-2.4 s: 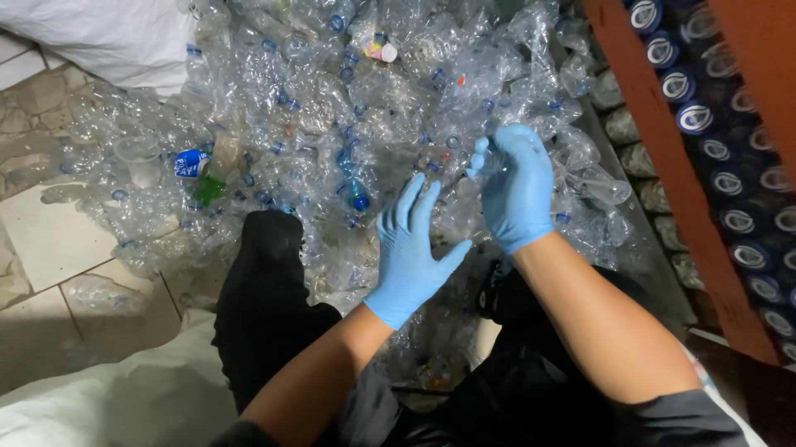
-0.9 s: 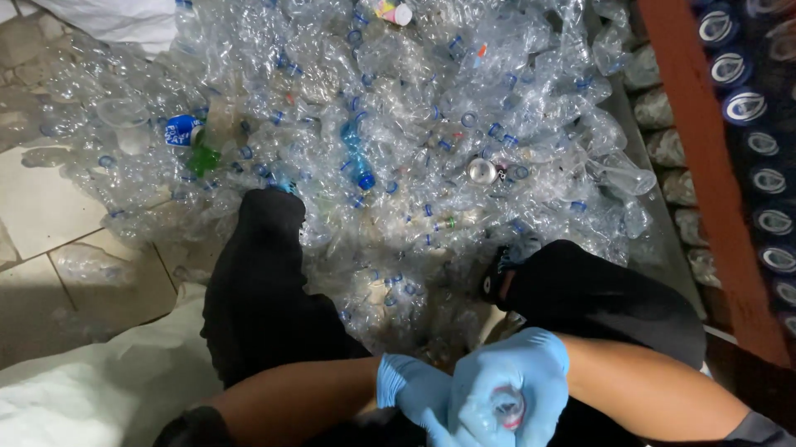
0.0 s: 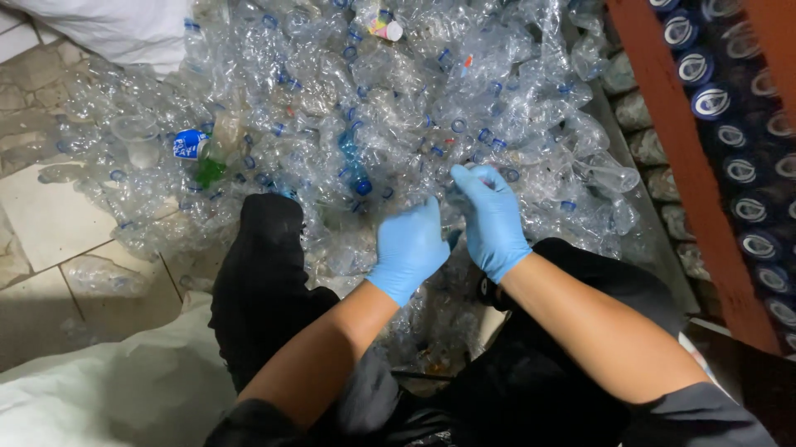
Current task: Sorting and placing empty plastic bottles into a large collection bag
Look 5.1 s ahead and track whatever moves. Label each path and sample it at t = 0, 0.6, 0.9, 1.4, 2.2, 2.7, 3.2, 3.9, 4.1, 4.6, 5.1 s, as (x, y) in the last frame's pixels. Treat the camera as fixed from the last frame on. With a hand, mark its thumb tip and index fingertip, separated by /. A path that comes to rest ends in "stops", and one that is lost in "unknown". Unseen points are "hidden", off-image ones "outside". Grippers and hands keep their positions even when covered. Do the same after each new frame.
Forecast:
clear plastic bottle with red neck ring: (454, 221) (442, 254) (455, 318) (450, 329) (447, 262) (263, 272) (163, 440) outside outside outside hidden
left hand: (436, 235)/(429, 222) (483, 289)/(461, 272) (485, 363)/(506, 297) (494, 347)/(456, 341) (476, 267)/(464, 293) (292, 310)/(276, 301) outside outside unknown
right hand: (452, 168)/(464, 184) (428, 269)/(444, 267) (460, 336)/(476, 320) (446, 319)/(463, 311) (478, 159)/(484, 143) (453, 166)/(465, 153) (460, 188)/(465, 176) (455, 211)/(454, 195) (448, 205)/(443, 192) (470, 214)/(451, 200) (442, 213)/(442, 194)

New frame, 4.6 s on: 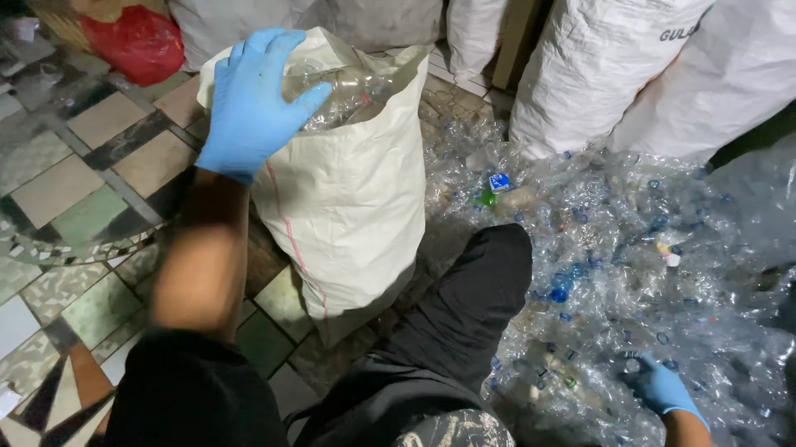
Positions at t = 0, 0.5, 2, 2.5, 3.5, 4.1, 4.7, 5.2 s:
clear plastic bottle with blue neck ring: hidden (678, 346) (680, 346) (667, 364) (671, 347) (670, 326) (678, 299) (676, 259)
left hand: (325, 86)/(306, 37) (591, 341)/(624, 281) (659, 390)/(623, 386) (625, 364)/(607, 394) (641, 391)/(611, 391) (643, 323)/(633, 348) (649, 324)/(645, 325) (457, 210)/(474, 183)
right hand: (623, 382)/(619, 361) (664, 334)/(673, 327) (652, 330)/(659, 335) (691, 359)/(674, 354) (723, 348)/(660, 321) (651, 319)/(651, 318) (658, 305)/(663, 294) (693, 266)/(704, 262)

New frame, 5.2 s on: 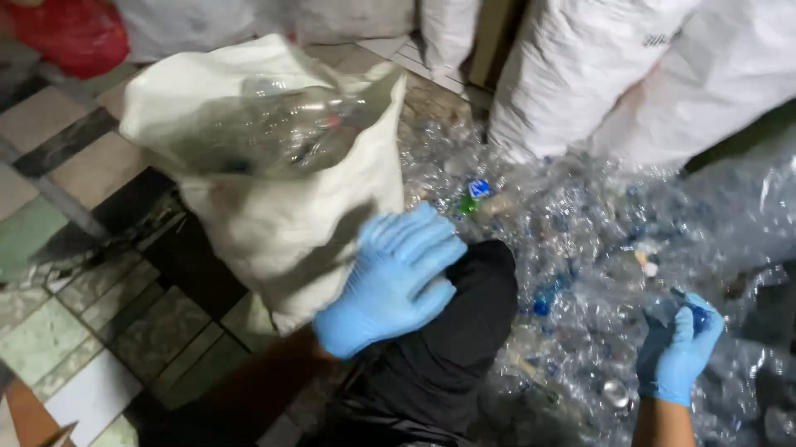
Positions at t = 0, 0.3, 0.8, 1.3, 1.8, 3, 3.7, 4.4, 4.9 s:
clear plastic bottle with blue neck ring: (675, 319) (551, 178) (138, 178) (100, 215) stops
large white woven sack with thin red stripe: (280, 174) (314, 190) (328, 205) (331, 204) (331, 202) (344, 216) (328, 210) (344, 201) (321, 191)
left hand: (443, 279)/(461, 249) (298, 201)/(257, 179) (268, 210)/(255, 221) (208, 216)/(191, 191) (170, 109)/(97, 52) (154, 128)/(141, 129) (149, 124)/(119, 125) (212, 242)/(187, 267) (252, 229)/(249, 187)
right hand: (684, 309)/(694, 302) (617, 167)/(636, 153) (332, 135)/(344, 60) (381, 199)/(382, 186) (410, 230)/(385, 229) (452, 150)/(448, 148) (432, 140)/(418, 135) (437, 155)/(426, 140) (480, 182)/(473, 161)

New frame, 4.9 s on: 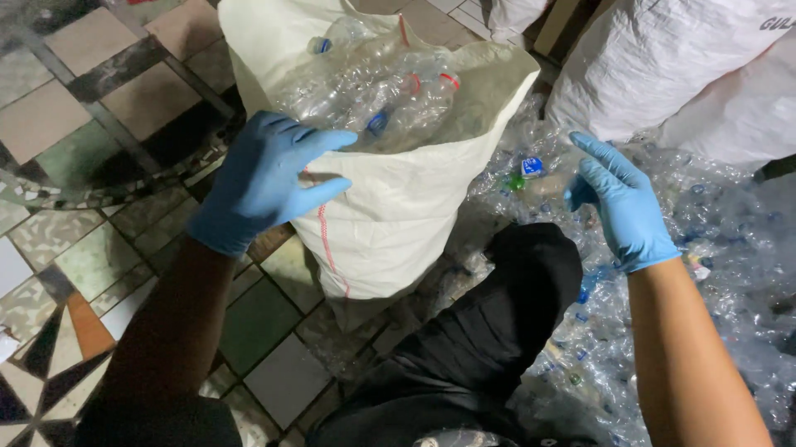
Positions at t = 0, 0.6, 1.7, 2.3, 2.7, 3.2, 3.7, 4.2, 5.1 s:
crumpled clear bottle with blue neck ring: hidden hidden hidden (642, 368) (649, 361) (586, 355) (599, 350) (671, 366) hidden
large white woven sack with thin red stripe: (379, 149) (410, 199) stops
left hand: (347, 181)/(354, 137) (413, 179)/(407, 100) (613, 330)/(605, 318) (654, 390)/(703, 370) (652, 338)/(654, 348) (606, 322)/(607, 335) (626, 309)/(621, 327) (679, 387)/(694, 369) (415, 282)/(418, 276)
right hand: (581, 162)/(573, 139) (674, 271)/(662, 261) (497, 349)/(505, 361) (675, 363)/(672, 364) (622, 384)/(688, 371) (571, 380)/(573, 385) (587, 393)/(597, 355) (640, 381)/(640, 374) unknown

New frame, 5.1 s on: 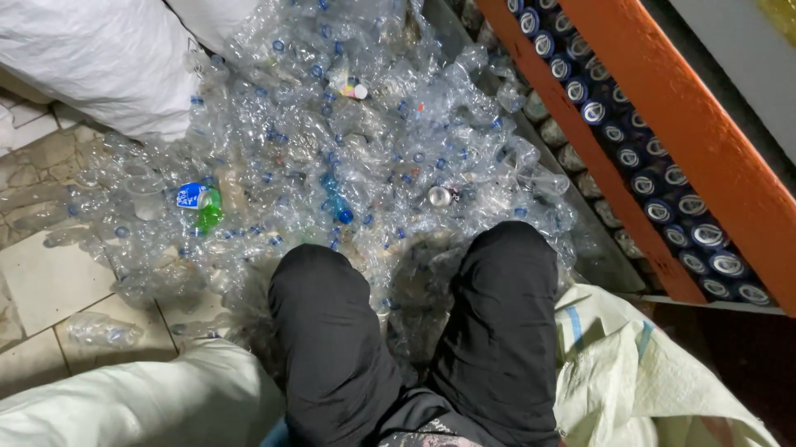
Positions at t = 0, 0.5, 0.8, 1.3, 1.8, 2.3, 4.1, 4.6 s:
crumpled clear bottle with blue neck ring: hidden hidden hidden (259, 337) (370, 281) (388, 296) (675, 335) (621, 336)
pale woven sack with blue and red stripes: (647, 379) (647, 379) (647, 379) (647, 379) (647, 379) (647, 379) (691, 356) (657, 346)
left hand: (280, 382)/(272, 380) (305, 390)/(302, 387) unknown

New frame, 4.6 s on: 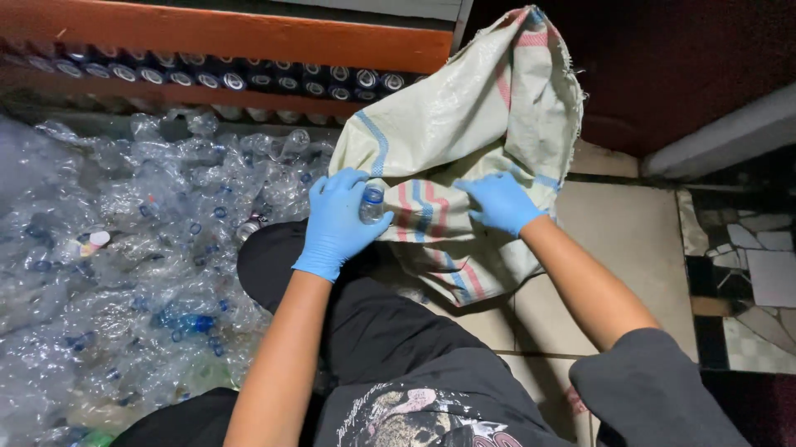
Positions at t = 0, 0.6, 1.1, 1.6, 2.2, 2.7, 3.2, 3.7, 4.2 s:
crumpled clear bottle with blue neck ring: (372, 204) (274, 228) (164, 294) (169, 299) (162, 306) (155, 326) (176, 311) (166, 292) (440, 143)
pale woven sack with blue and red stripes: (466, 161) (467, 200) (449, 191) stops
left hand: (390, 218)/(373, 193) (282, 222)/(272, 193) (128, 293)/(151, 274) (128, 310)/(143, 305) (131, 292)/(130, 297) (123, 323)/(133, 309) (144, 301)/(151, 295) (142, 293)/(152, 282) (245, 287)/(235, 270)
right hand: (477, 214)/(460, 183) (474, 249)/(472, 228) (236, 280)/(184, 273) (195, 271)/(187, 270) (202, 323)/(197, 301) (191, 325)/(171, 312) (225, 319)/(208, 301) (200, 292)/(178, 266) (436, 170)/(454, 120)

